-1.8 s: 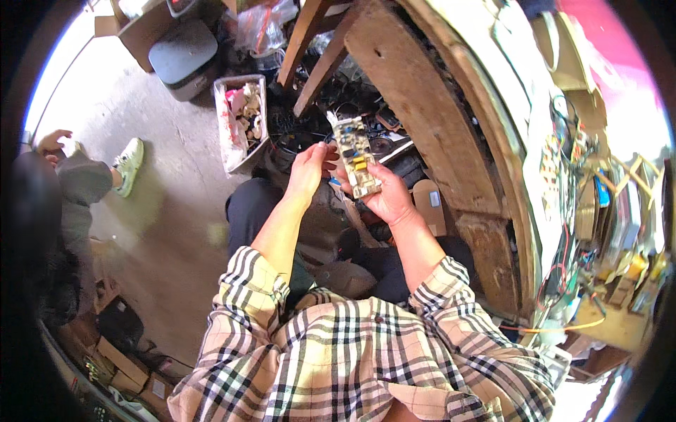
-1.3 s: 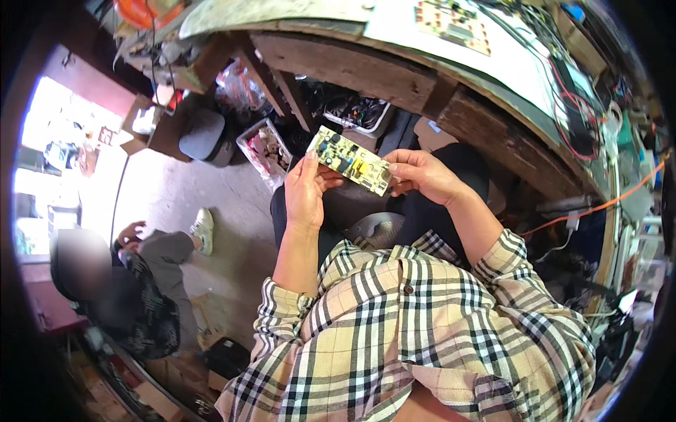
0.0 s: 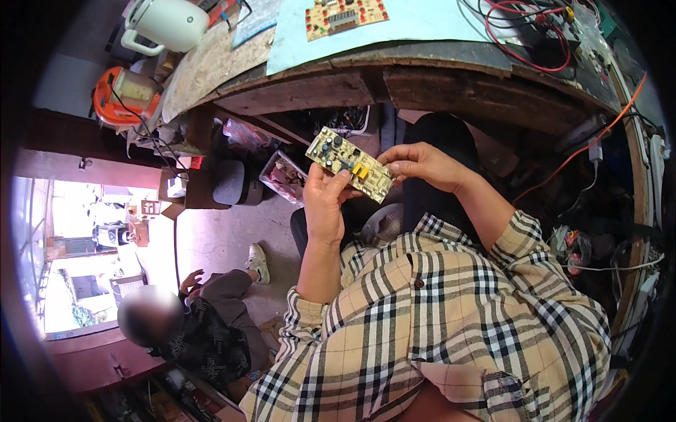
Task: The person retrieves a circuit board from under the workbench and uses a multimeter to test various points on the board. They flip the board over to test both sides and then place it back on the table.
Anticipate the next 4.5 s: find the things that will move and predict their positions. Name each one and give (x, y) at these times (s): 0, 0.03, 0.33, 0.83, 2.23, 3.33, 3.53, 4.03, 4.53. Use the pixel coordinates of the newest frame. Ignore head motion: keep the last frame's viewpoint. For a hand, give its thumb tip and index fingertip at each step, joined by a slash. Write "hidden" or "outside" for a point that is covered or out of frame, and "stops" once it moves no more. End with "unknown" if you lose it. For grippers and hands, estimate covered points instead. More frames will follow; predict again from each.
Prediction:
cream rectangular circuit board: (351, 165) (352, 166) (359, 169) (355, 170) (272, 38) (265, 37) (263, 38) (260, 40) (271, 36)
red and black multimeter probes: hidden hidden hidden hidden outside outside outside (364, 7) (369, 0)
left hand: (345, 171)/(341, 156) (345, 171)/(341, 156) (349, 172)/(347, 159) (351, 174)/(347, 161) (289, 45)/(261, 21) (283, 44)/(249, 28) (282, 45)/(246, 29) (283, 42)/(245, 34) (293, 39)/(256, 29)
right hand: (389, 167)/(377, 166) (390, 166)/(376, 165) (390, 165)/(377, 165) (387, 170)/(373, 166) outside outside/(367, 6) outside/(375, 3) (385, 12)/(382, 2) (402, 11)/(411, 18)

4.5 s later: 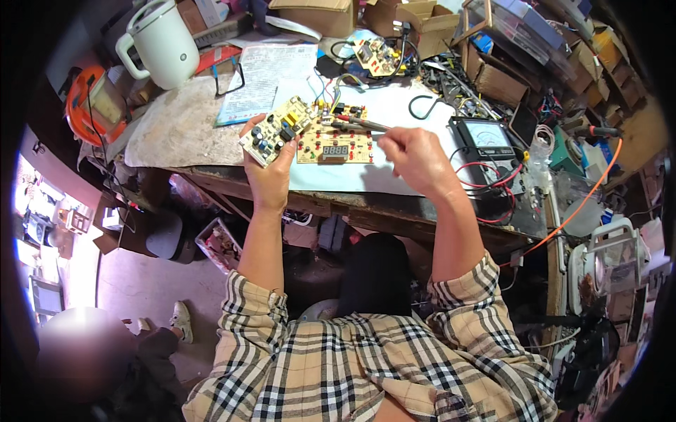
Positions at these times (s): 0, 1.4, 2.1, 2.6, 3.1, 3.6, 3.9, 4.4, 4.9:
cream rectangular circuit board: (278, 130) (309, 129) (304, 129) (310, 132) (315, 134) stops
red and black multimeter probes: (361, 124) (414, 96) (404, 121) (402, 133) (401, 161) (398, 156) (394, 156) stops
left hand: (295, 140)/(266, 117) (319, 146)/(300, 115) (318, 145)/(297, 110) (323, 151)/(303, 116) (325, 151)/(301, 117) (324, 154)/(298, 123) stops
right hand: (383, 144)/(386, 146) (424, 78)/(426, 86) (397, 123)/(397, 121) (385, 129)/(386, 128) (402, 141)/(381, 135) (395, 141)/(383, 134) (388, 140)/(380, 136) (390, 139)/(376, 135) (386, 139)/(374, 136)

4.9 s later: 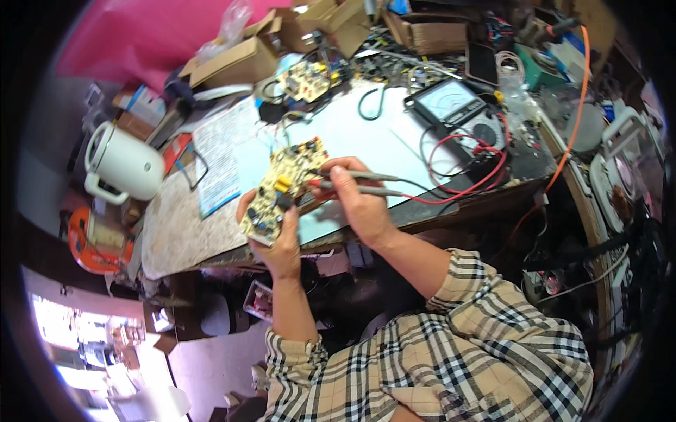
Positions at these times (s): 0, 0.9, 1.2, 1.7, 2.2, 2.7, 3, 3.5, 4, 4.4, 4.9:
cream rectangular circuit board: (276, 196) (273, 195) (276, 196) (277, 198) (285, 195) (288, 198) (291, 196) (297, 197) (294, 196) (295, 197) (285, 194)
red and black multimeter probes: (352, 183) (360, 175) (360, 175) (360, 175) (362, 171) stops
left hand: (292, 209)/(255, 193) (293, 209)/(254, 193) (296, 209)/(256, 193) (297, 211)/(258, 193) (301, 211)/(264, 192) (306, 210)/(267, 190) (309, 213)/(272, 190) (314, 217)/(281, 191) (309, 215)/(273, 190) (310, 215)/(275, 191) (294, 211)/(268, 186)
right hand: (336, 167)/(325, 169) (349, 160)/(336, 161) (349, 158)/(335, 159) (348, 160)/(335, 161) (351, 157)/(338, 156) stops

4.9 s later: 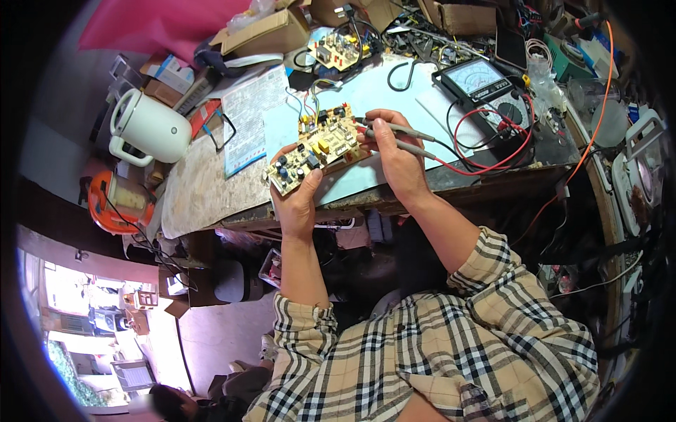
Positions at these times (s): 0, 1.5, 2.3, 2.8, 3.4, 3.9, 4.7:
cream rectangular circuit board: (313, 155) (300, 150) (314, 145) (316, 145) (316, 150) (304, 159) (301, 160)
red and black multimeter probes: (392, 135) (402, 115) stops
black-handled scissors: (409, 68) (409, 68) (409, 68) (409, 68) (409, 68) (407, 57) (354, 110)
left hand: (320, 172)/(296, 146) (277, 153)/(285, 156) (338, 161)/(319, 129) (337, 161)/(318, 134) (342, 163)/(311, 133) (346, 165)/(314, 136) (334, 161)/(321, 145)
right hand: (379, 119)/(367, 118) (384, 143)/(365, 154) (450, 224)/(449, 215) (525, 74)/(521, 73) (431, 68)/(433, 56) (434, 49)/(439, 41) (381, 82)/(379, 96)

